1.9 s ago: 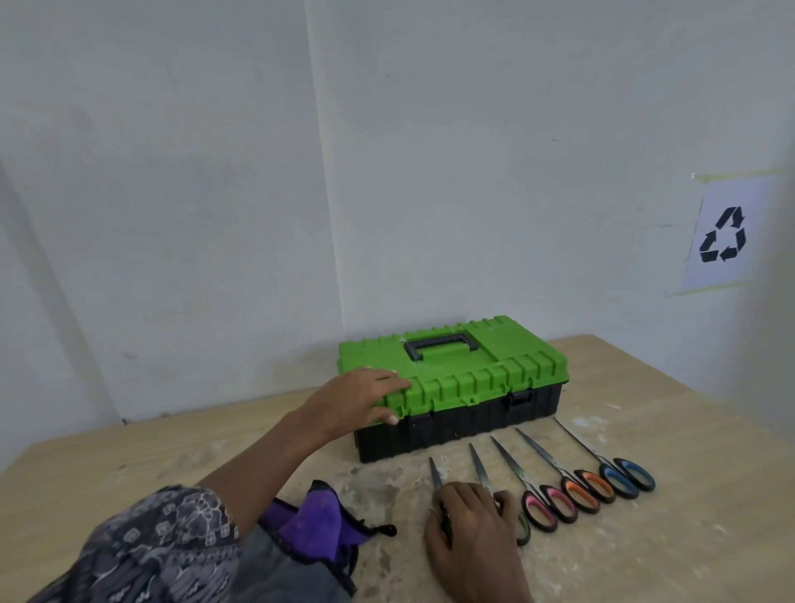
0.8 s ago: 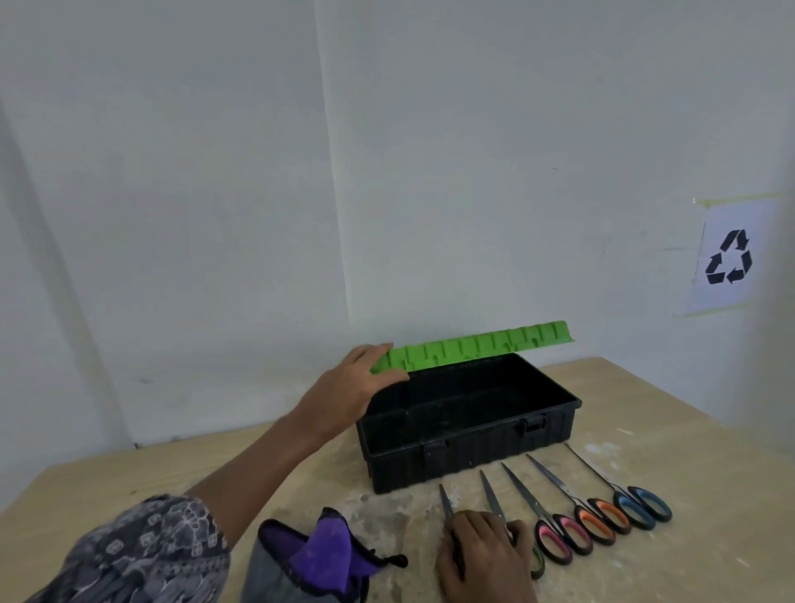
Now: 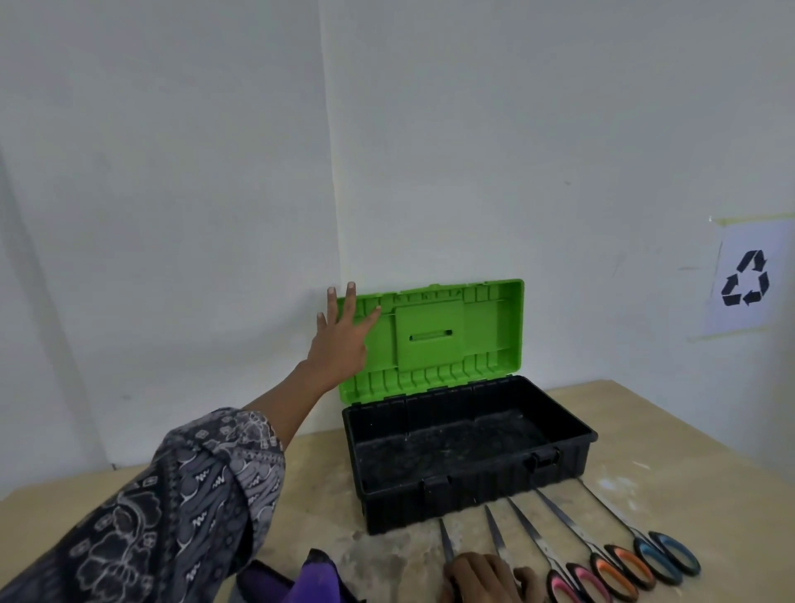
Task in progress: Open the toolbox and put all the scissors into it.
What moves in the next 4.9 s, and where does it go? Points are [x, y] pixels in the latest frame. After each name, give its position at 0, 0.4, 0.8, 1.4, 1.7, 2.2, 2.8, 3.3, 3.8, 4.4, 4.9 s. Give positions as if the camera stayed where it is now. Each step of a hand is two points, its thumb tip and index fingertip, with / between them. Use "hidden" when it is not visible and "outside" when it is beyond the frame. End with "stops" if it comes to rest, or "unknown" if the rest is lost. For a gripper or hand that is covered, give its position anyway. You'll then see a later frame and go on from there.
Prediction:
red-orange handled scissors: [448, 551] [448, 551] [451, 574] [410, 447] [379, 448] [383, 469] stops
green-handled scissors: [504, 553] [504, 553] [504, 553] [504, 553] [504, 553] [504, 553] [496, 561] [488, 539] [407, 425] [416, 430] [412, 451]
left hand: [357, 346]/[375, 304] [397, 458]/[382, 417] [382, 477]/[358, 445] [376, 475]/[358, 444] [377, 475]/[358, 442] [377, 475]/[360, 444] [378, 480]/[357, 449] [375, 459]/[348, 429] [371, 469]/[353, 435] [369, 469]/[350, 440] [362, 469]/[352, 445]
right hand: outside outside/[439, 594] outside [397, 465]/[406, 441] [378, 462]/[386, 460] [392, 433]/[389, 432] [485, 593]/[487, 553] [479, 602]/[473, 552] [406, 448]/[407, 429] [412, 467]/[422, 457] [408, 459]/[424, 460]

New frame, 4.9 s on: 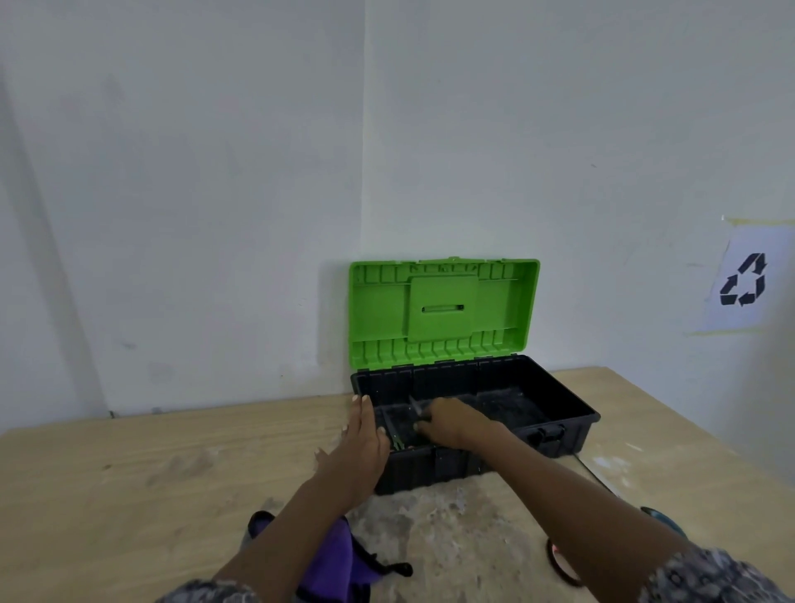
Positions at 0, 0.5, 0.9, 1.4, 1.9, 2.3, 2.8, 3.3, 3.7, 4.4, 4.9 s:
green-handled scissors: [421, 419] [433, 431] stops
pink-handled scissors: [562, 559] [562, 559] [562, 559] [559, 519] [467, 412] [459, 417] [473, 424] stops
orange-handled scissors: [602, 529] [602, 529] [602, 529] [602, 529] [602, 529] [602, 529] [602, 529] [615, 522] [541, 396] [503, 417] [502, 419]
left hand: [373, 433]/[361, 410] [346, 439]/[354, 431] [366, 436]/[357, 414] [418, 418]/[391, 397] [407, 431]/[396, 399] [404, 419]/[391, 395] [392, 404]/[384, 397] [379, 417]/[368, 395] unknown
right hand: [415, 427]/[429, 429] [438, 405]/[434, 398] [529, 501]/[537, 485] [547, 566]/[532, 529] [458, 418]/[454, 404] [457, 407]/[457, 401] [567, 462]/[559, 457] [592, 521]/[584, 491] [537, 408]/[531, 392] [515, 393]/[500, 394] [609, 494]/[612, 470]

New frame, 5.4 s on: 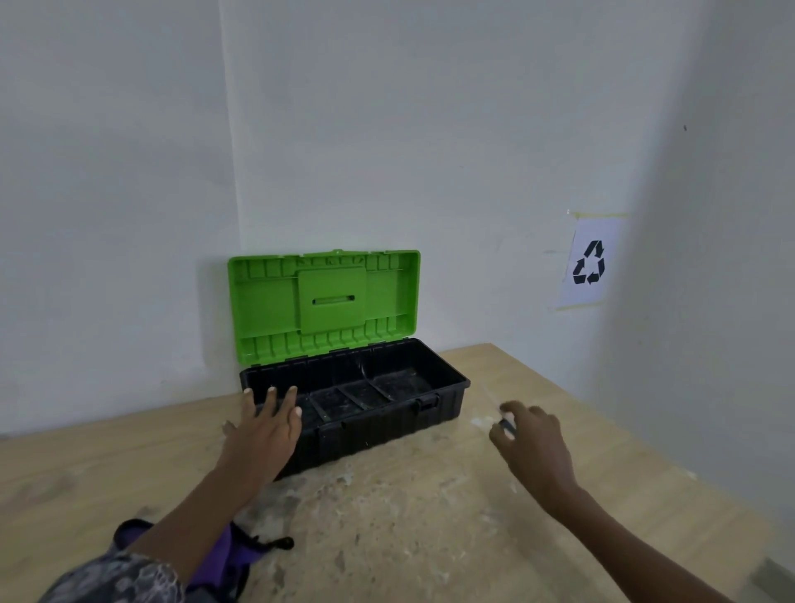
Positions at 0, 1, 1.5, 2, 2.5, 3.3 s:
green and black toolbox: [340, 359] [340, 359] [340, 359] [340, 359] [354, 365] [365, 386]
blue-handled scissors: [507, 424] [403, 384] [409, 391] [409, 391] [409, 391] hidden
left hand: [270, 426]/[284, 393] [293, 406]/[288, 419] [299, 403]/[284, 407] [252, 300]/[255, 259] [242, 313]/[269, 299] [250, 445]/[285, 413]
right hand: [496, 424]/[501, 409] [400, 372]/[400, 375] [342, 406]/[338, 393] [345, 406]/[336, 384] [342, 407]/[341, 376] [362, 441]/[359, 388]

